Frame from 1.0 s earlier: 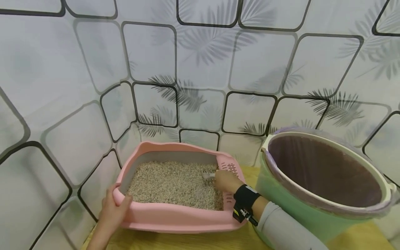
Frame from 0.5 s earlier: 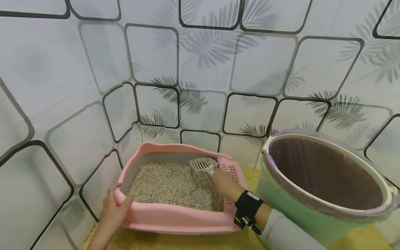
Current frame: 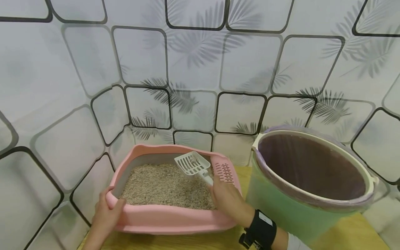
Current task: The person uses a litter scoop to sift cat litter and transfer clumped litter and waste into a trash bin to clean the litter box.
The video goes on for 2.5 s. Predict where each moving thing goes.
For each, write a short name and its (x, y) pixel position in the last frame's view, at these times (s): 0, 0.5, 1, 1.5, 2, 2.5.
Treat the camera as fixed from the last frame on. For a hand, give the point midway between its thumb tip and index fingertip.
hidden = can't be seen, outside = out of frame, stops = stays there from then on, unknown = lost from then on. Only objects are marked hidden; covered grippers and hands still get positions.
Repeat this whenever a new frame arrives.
white slotted litter scoop: (196, 167) (197, 156) (196, 163) (191, 164) (186, 171) (208, 135)
right hand: (211, 184) (212, 179) (212, 180) (205, 182) (202, 188) (220, 167)

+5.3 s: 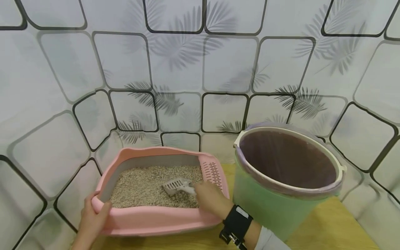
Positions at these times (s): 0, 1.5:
right hand: (197, 193) (276, 187)

